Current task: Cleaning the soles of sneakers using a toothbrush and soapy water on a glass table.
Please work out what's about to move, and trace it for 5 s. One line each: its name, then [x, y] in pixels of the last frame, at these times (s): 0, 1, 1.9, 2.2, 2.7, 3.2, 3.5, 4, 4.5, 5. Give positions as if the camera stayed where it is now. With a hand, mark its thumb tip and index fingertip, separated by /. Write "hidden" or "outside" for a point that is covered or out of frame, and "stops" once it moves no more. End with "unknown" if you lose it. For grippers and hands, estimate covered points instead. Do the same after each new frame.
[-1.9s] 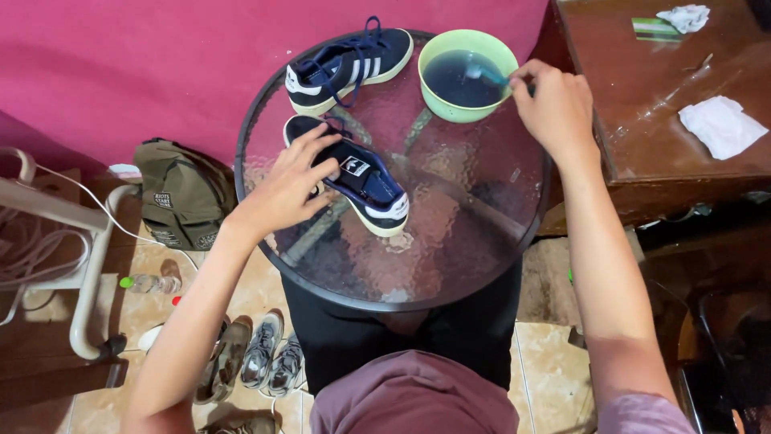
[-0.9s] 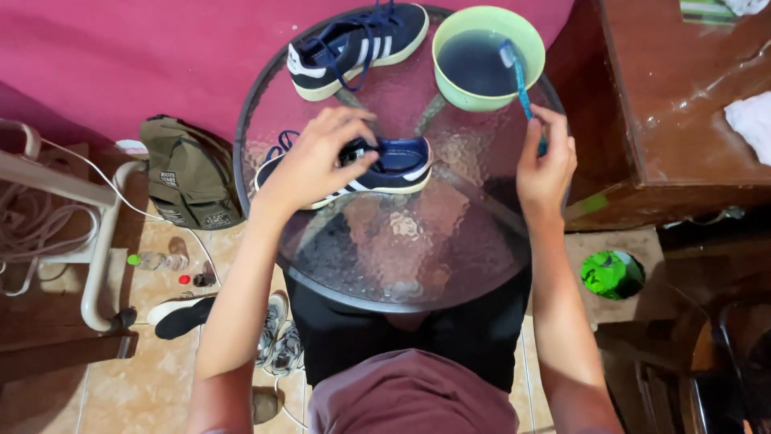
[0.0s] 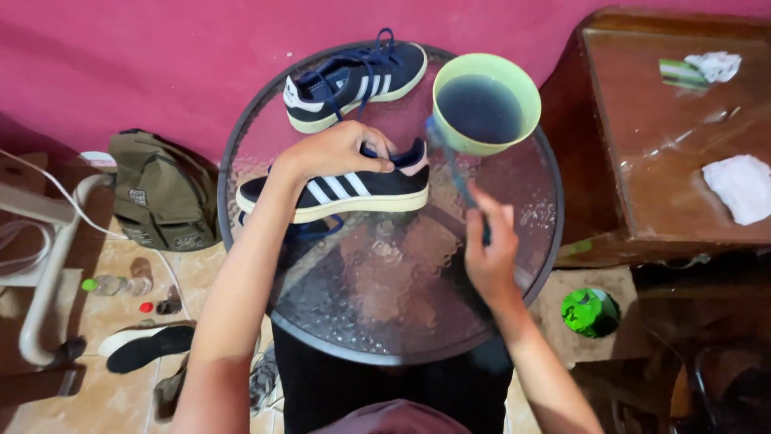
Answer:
unlaced navy sneaker with white stripes: [337, 184] [334, 191] [334, 176] [327, 188] [326, 194] [319, 202] [314, 204] [317, 181] stops
blue toothbrush: [458, 178] [460, 205] [449, 203] [442, 192] [424, 201] [418, 230] [422, 236] [417, 240] [413, 245] [411, 237]
left hand: [386, 173]/[380, 170] [382, 208]/[373, 197] [383, 185]/[376, 181] [373, 198]/[367, 182] [400, 193]/[399, 181] [396, 230]/[388, 217] [394, 224]/[386, 225] [381, 228]/[369, 229] [371, 240]/[357, 242] [372, 244]/[356, 250]
right hand: [469, 211]/[470, 192] [482, 226]/[475, 214] [464, 220]/[459, 207] [463, 221]/[452, 209] [430, 231]/[422, 219] [434, 265]/[428, 252] [442, 266]/[437, 254] [435, 274]/[432, 263] [434, 276]/[430, 267] [431, 258]/[424, 249]

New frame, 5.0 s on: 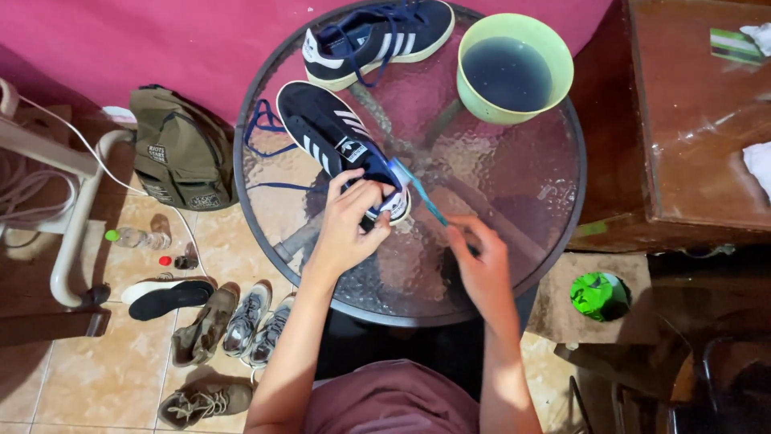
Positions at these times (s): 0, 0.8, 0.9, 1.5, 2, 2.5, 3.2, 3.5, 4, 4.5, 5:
unlaced navy sneaker with white stripes: [342, 147] [346, 139] [348, 141] [350, 140] [352, 148] [350, 149] [343, 162] [344, 159] [354, 153] [363, 139] [361, 139]
blue toothbrush: [431, 207] [444, 203] [445, 205] [447, 202] [451, 202] [452, 185] [427, 202] [442, 202] [456, 200] [424, 191] [418, 162]
left hand: [392, 211]/[376, 215] [425, 168]/[417, 164] [428, 171]/[420, 165] [427, 169]/[424, 165] [422, 168]/[417, 148] [392, 158]/[375, 152] [393, 161]/[380, 155] [337, 150]/[340, 139] [352, 161]/[345, 153] [354, 130]/[350, 134] [349, 136]/[347, 139]
right hand: [450, 230]/[444, 220] [443, 241]/[443, 229] [445, 238]/[444, 230] [443, 241]/[446, 228] [450, 239]/[452, 232] [445, 225]/[450, 213] [426, 237]/[433, 222] [439, 233]/[445, 218] [453, 232]/[457, 221] [439, 222]/[436, 206] [429, 179]/[424, 166]

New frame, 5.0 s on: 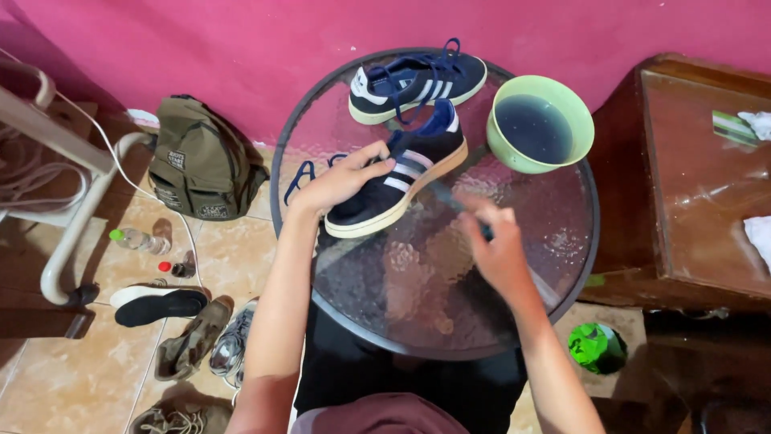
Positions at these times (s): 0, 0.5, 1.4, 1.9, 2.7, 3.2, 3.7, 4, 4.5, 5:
unlaced navy sneaker with white stripes: [399, 171] [398, 163] [389, 162] [392, 172] [402, 162] [401, 162] [407, 162] [406, 161] [409, 164] [396, 152]
blue toothbrush: [451, 199] [458, 159] [461, 155] [459, 155] [428, 192] [435, 185] [424, 219] [436, 192] [464, 161] [473, 154]
left hand: [390, 167]/[386, 170] [386, 157]/[384, 158] [369, 150]/[369, 151] [381, 162]/[378, 154] [379, 226]/[355, 159] [381, 228]/[356, 168] [383, 229]/[350, 161] [388, 225]/[359, 163] [390, 228]/[370, 179] [376, 207]/[357, 169]
right hand: [460, 216]/[456, 203] [470, 176]/[466, 159] [472, 179]/[471, 166] [473, 179]/[471, 168] [442, 208]/[442, 197] [453, 200]/[455, 192] [447, 225]/[443, 216] [456, 204]/[452, 193] [477, 177]/[475, 168] [483, 174]/[481, 163]

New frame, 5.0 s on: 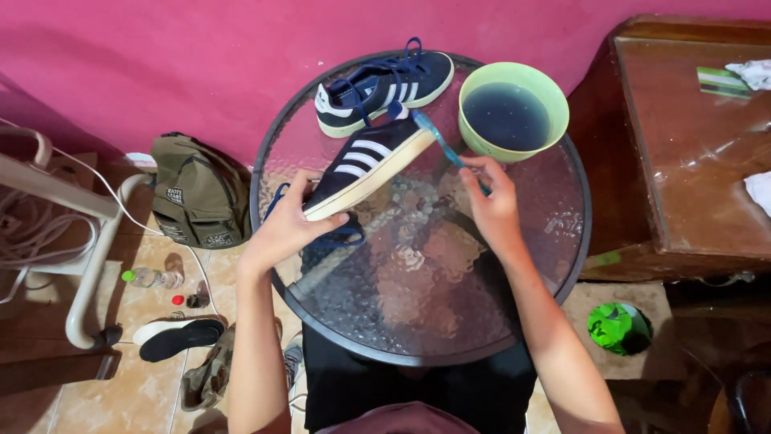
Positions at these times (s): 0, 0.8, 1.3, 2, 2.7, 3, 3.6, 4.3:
blue toothbrush: [449, 152] [450, 149] [454, 147] [440, 164] [456, 150] [461, 151] [435, 160] [416, 188]
left hand: [351, 220]/[331, 183] [359, 228]/[337, 181] [361, 229]/[339, 182] [364, 228]/[340, 181] [366, 229]/[342, 183] [364, 224]/[340, 180] [368, 221]/[342, 180] [371, 217]/[347, 173]
right hand: [462, 171]/[459, 161] [463, 166]/[459, 157] [465, 165]/[462, 155] [456, 177]/[457, 171] [463, 173]/[459, 164] [471, 169]/[467, 159] [453, 175]/[450, 169] [430, 200]/[431, 194]

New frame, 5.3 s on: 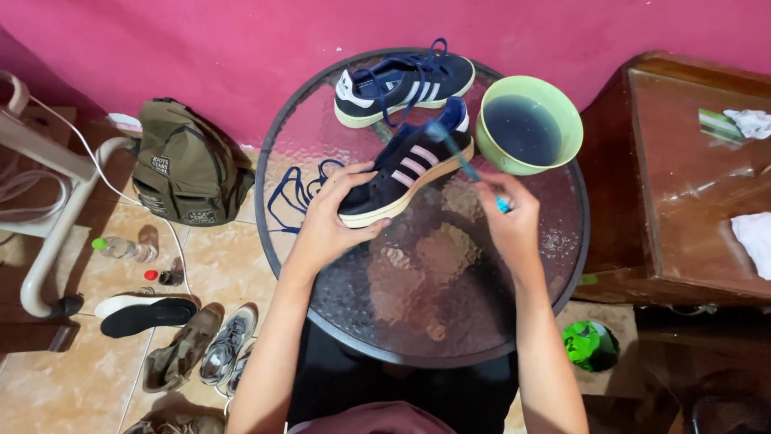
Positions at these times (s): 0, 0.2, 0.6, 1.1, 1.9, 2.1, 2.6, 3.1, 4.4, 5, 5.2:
unlaced navy sneaker with white stripes: [410, 165] [408, 164] [408, 160] [406, 155] [388, 170] [372, 177] [396, 167] [410, 152] [406, 148] stops
blue toothbrush: [467, 168] [446, 179] [456, 172] [472, 158] [475, 163] [464, 165] [468, 163] [433, 181] [433, 183] [431, 179] [449, 188]
left hand: [387, 223]/[378, 175] [385, 220]/[375, 173] [387, 212]/[372, 171] [383, 205]/[368, 175] [361, 220]/[345, 187] [341, 230]/[327, 197] [375, 216]/[354, 182] [395, 209]/[380, 181] [383, 209]/[368, 171] [388, 211]/[371, 168] [383, 209]/[364, 168]
right hand: [478, 188]/[479, 181] [461, 195]/[460, 187] [468, 191]/[466, 183] [483, 180]/[481, 169] [484, 183]/[484, 178] [475, 181]/[474, 178] [473, 186]/[474, 177] [447, 198]/[445, 189] [446, 198]/[447, 190] [444, 193]/[445, 183] [462, 203]/[466, 194]

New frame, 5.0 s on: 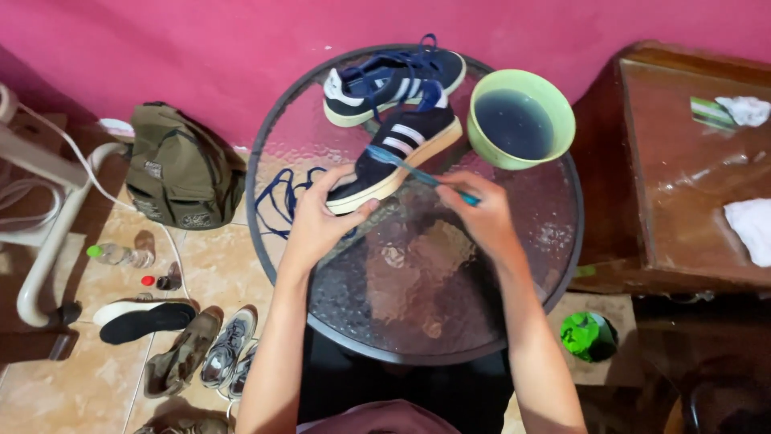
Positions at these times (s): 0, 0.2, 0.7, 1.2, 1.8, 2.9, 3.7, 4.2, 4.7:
blue toothbrush: [424, 177] [443, 186] [428, 175] [446, 177] [439, 169] [443, 161] [433, 181] [417, 192] [430, 197]
left hand: [380, 211]/[363, 168] [376, 209]/[355, 168] [373, 205]/[359, 171] [379, 211]/[362, 170] [380, 206]/[364, 166] [383, 207]/[367, 170] [378, 199]/[359, 165] [376, 197]/[356, 162] [385, 225]/[374, 189]
right hand: [437, 191]/[438, 181] [456, 200]/[460, 191] [441, 190]/[441, 181] [463, 193]/[461, 184] [453, 183]/[450, 172] [456, 179]/[455, 169] [447, 198]/[446, 189] [433, 205]/[433, 197] [447, 210]/[447, 204]

